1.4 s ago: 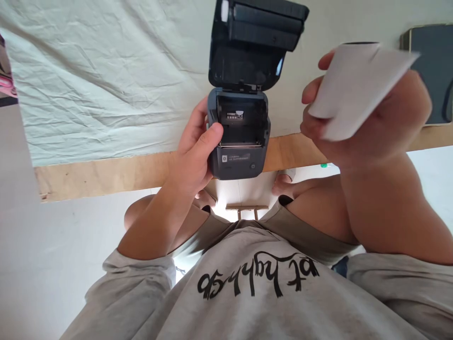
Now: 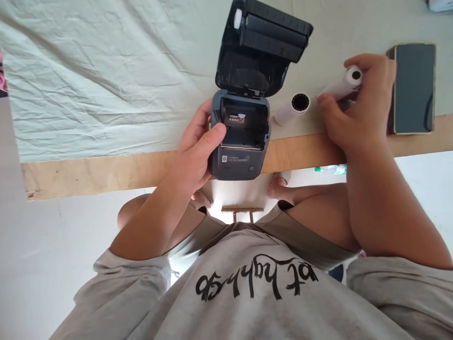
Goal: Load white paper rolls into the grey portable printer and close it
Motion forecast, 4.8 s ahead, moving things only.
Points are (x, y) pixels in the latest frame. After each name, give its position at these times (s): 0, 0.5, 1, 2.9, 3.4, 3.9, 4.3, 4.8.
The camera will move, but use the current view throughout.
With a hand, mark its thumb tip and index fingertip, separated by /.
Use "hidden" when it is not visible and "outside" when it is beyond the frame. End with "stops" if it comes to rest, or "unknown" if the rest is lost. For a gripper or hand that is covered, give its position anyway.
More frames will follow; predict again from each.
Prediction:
grey portable printer: (239, 134) (240, 134) (237, 135) (247, 139) stops
white paper roll with narrow core: (341, 86) (359, 84) (275, 130) (249, 145) (249, 169) stops
left hand: (221, 116)/(233, 103) (221, 116)/(231, 101) (221, 115)/(233, 105) (241, 170)/(228, 95) (237, 172)/(223, 95) (234, 154)/(223, 96) (235, 154)/(225, 97) (206, 122)/(230, 117)
right hand: (323, 103)/(343, 65) (351, 96)/(359, 63) (272, 148)/(263, 107) (316, 135)/(371, 43) (255, 155)/(264, 100) (254, 155)/(261, 100) (253, 151)/(260, 101) (256, 158)/(261, 93)

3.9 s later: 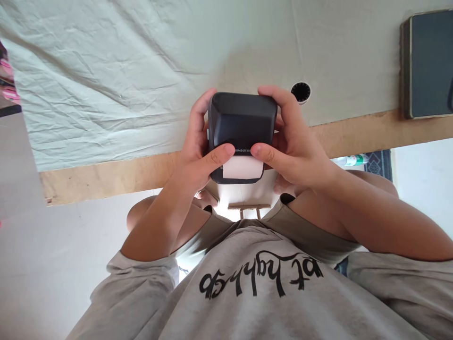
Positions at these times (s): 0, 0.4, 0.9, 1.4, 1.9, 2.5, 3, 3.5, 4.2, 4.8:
white paper roll with narrow core: (243, 167) (243, 167) (242, 167) (241, 165) (239, 168) (244, 133) (242, 136) (251, 139) (395, 81) (377, 64)
left hand: (231, 153)/(216, 92) (232, 153)/(219, 93) (201, 121)/(225, 114) (209, 120)/(226, 108) (202, 113)/(234, 107) (210, 108)/(236, 104) (211, 114)/(234, 110) (210, 111)/(233, 115) (213, 106)/(238, 104) (213, 107)/(237, 106)
right hand: (251, 153)/(257, 93) (251, 148)/(256, 95) (253, 156)/(256, 86) (258, 153)/(259, 84) (249, 165)/(260, 90) (311, 112)/(316, 93) (247, 130)/(247, 128) (258, 149)/(261, 125) (383, 87)/(361, 72) (341, 91)/(364, 56)

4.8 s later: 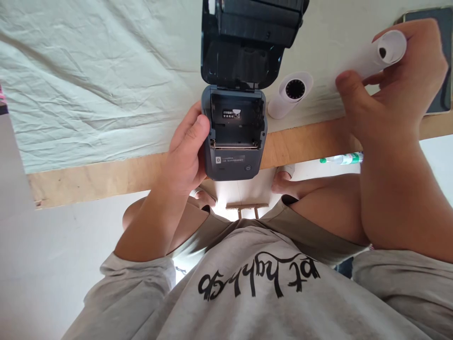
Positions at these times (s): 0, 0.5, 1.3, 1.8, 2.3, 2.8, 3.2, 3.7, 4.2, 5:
thin white paper roll with wide black core: (289, 96) (289, 96) (290, 101) (303, 102) (288, 110) (304, 107) (291, 108) (294, 112) (297, 122) (296, 103)
white paper roll with narrow core: (370, 60) (351, 64) stops
right hand: (335, 88)/(358, 52) (339, 96)/(377, 31) (274, 114)/(287, 92) (294, 105)/(306, 96) (279, 133)/(300, 102) (274, 127)/(289, 101) (282, 123)/(275, 95) (272, 124)/(292, 106) (317, 96)/(295, 114) (332, 84)/(304, 86)

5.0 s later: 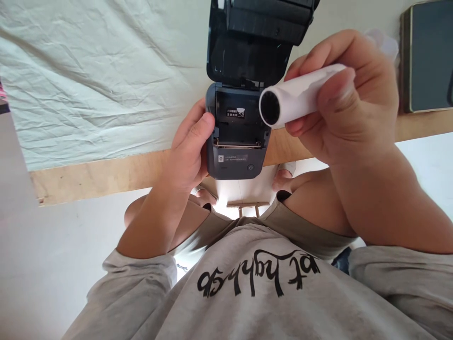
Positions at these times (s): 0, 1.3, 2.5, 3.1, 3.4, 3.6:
thin white paper roll with wide black core: (301, 96) (235, 120) (238, 136) stops
right hand: (341, 75)/(310, 79) (245, 125)/(247, 118) (244, 143)/(261, 143) (240, 156)/(279, 134) (239, 156)/(278, 133) (270, 140)/(278, 144)

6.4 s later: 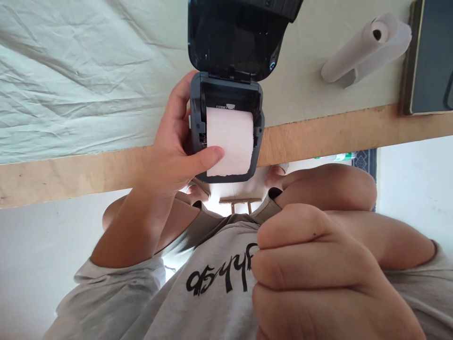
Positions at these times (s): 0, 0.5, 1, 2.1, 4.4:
thin white paper roll with wide black core: (230, 136) (222, 138) (222, 140) (231, 141) (218, 167)
left hand: (224, 161)/(210, 77) (224, 163)/(207, 77) (223, 164)/(207, 76) (225, 157)/(212, 78) (176, 99)/(204, 80)

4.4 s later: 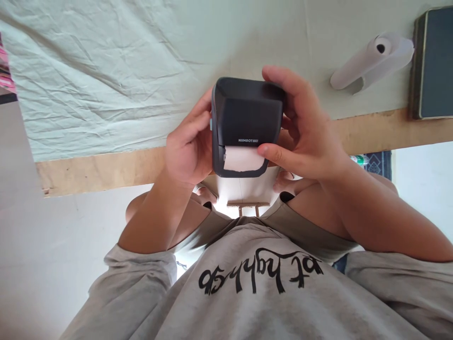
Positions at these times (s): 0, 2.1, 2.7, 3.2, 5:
grey portable printer: (246, 127) (249, 135) stops
thin white paper roll with wide black core: (243, 158) (367, 82) (312, 82) (308, 80) (308, 80)
left hand: (211, 104)/(231, 88) (236, 119)/(246, 106) (235, 118)/(250, 104) (242, 116)/(251, 106) (237, 116)/(245, 109)

